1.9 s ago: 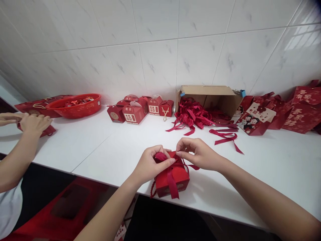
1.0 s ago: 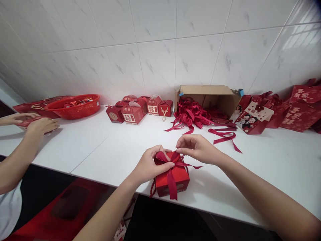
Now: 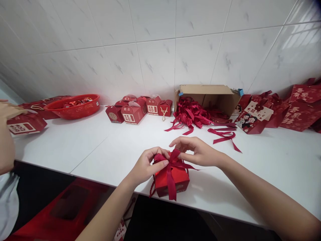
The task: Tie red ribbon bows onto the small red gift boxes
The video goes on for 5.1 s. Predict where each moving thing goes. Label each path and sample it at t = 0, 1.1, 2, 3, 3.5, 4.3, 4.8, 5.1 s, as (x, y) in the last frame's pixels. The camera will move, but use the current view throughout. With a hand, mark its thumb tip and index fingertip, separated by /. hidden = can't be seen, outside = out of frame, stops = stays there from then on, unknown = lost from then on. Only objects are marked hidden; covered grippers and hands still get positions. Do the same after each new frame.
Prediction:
red gift box with tied bow: (172, 176) (169, 179) (169, 178) (160, 179) (186, 160) (292, 135) stops
red satin ribbon: (225, 137) (225, 137) (225, 137) (225, 137) (223, 136) (220, 134) (267, 72) (253, 96)
left hand: (168, 161)/(157, 163) (172, 163)/(161, 167) (168, 156)/(160, 162) (145, 161)/(144, 153) (144, 160)/(143, 152) (144, 159)/(143, 152) (144, 160)/(144, 153) (138, 150)/(133, 142)
right hand: (178, 155)/(170, 150) (178, 152)/(173, 149) (179, 151)/(172, 150) (168, 169)/(166, 165) (196, 145)/(197, 147) (217, 140)/(216, 140) (320, 47)/(309, 46) unknown

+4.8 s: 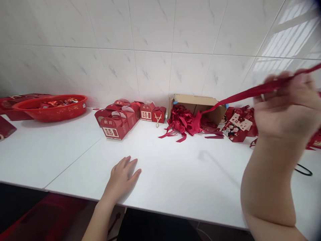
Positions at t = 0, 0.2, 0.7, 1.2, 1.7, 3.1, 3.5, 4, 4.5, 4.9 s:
red gift box with cord handle: (113, 126) (113, 126) (115, 126) (152, 166) (152, 171) (155, 174) (155, 173) (154, 174) (154, 174) (157, 174)
red satin ribbon: (251, 93) (241, 112) (221, 151) (193, 165) (205, 173) (192, 167) stops
left hand: (138, 170)/(137, 161) (133, 159)/(126, 150) (122, 128)/(102, 118) (144, 169)/(133, 150) (139, 156)/(136, 162) (144, 175)/(144, 146) (145, 176)/(146, 147) (145, 176)/(146, 147) (145, 176)/(145, 148) (148, 176)/(148, 147)

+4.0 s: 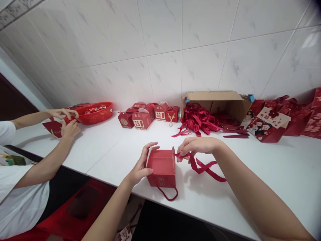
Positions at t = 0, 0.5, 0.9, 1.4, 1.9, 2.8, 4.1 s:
red gift box with cord handle: (161, 169) (161, 169) (165, 169) (167, 171) (164, 170) (165, 170) (170, 177)
red satin ribbon: (202, 167) (202, 167) (203, 167) (203, 166) (191, 165) (175, 162) (158, 161)
left hand: (154, 170)/(156, 145) (155, 170)/(156, 145) (158, 170)/(159, 145) (169, 154)/(174, 155) (158, 140)/(158, 146) (158, 155)/(150, 149) (153, 165)/(152, 160)
right hand: (181, 156)/(184, 162) (182, 154)/(184, 161) (181, 154)/(187, 159) (180, 154)/(184, 160) (174, 143)/(172, 144) (161, 138)/(167, 147) (161, 157)/(165, 166)

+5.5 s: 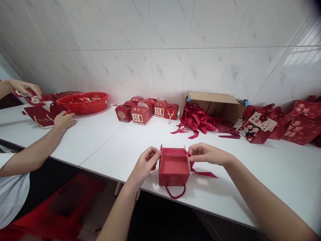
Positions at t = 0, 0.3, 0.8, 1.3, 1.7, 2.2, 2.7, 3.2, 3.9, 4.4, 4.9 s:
left hand: (161, 150)/(158, 158) (160, 152)/(151, 164) (162, 156)/(150, 164) (166, 158)/(153, 164) (160, 158)/(147, 166) (150, 168)/(152, 167) (145, 159)/(146, 151) (132, 158)/(134, 158) (154, 105)/(154, 105) (161, 94)/(163, 101) (160, 88)/(163, 97)
right hand: (190, 160)/(192, 161) (190, 153)/(197, 158) (186, 155)/(193, 161) (183, 159)/(194, 163) (190, 161)/(198, 163) (199, 153)/(202, 159) (198, 159)/(194, 157) (206, 153)/(209, 153) (214, 106)/(212, 104) (207, 98)/(203, 101) (204, 101)/(201, 103)

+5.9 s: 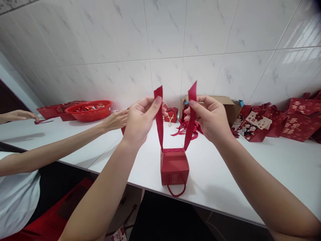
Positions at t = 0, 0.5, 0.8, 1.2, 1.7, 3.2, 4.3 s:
left hand: (164, 97)/(163, 104) (181, 117)/(173, 111) (174, 118)/(170, 114) (165, 115)/(160, 109) (127, 160)/(128, 159) (171, 158)/(174, 151) (170, 160)/(157, 166)
right hand: (189, 102)/(191, 104) (183, 109)/(175, 113) (184, 123)/(174, 127) (190, 126)/(181, 119) (224, 155)/(226, 162) (181, 162)/(172, 155) (185, 155)/(193, 163)

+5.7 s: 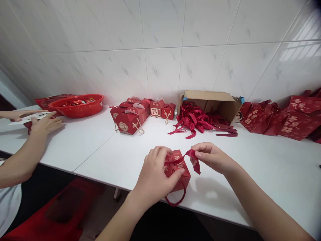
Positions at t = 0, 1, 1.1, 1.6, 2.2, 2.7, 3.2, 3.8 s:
red gift box with cord handle: (177, 171) (172, 173) stops
red satin ribbon: (185, 156) (175, 156) (175, 157) (175, 160) (166, 162) (175, 148) (170, 156) (169, 158)
left hand: (178, 168)/(173, 158) (167, 158)/(162, 148) (163, 159)/(158, 152) (162, 162)/(157, 172) (157, 159)/(146, 173) (176, 133)/(181, 134) (165, 159)/(165, 163) (164, 161)/(165, 162)
right hand: (194, 155)/(192, 160) (175, 156)/(175, 162) (175, 156)/(175, 162) (178, 157)/(175, 163) (174, 157)/(171, 160) (169, 158)/(173, 168) (171, 155)/(180, 155) (172, 160)/(170, 161)

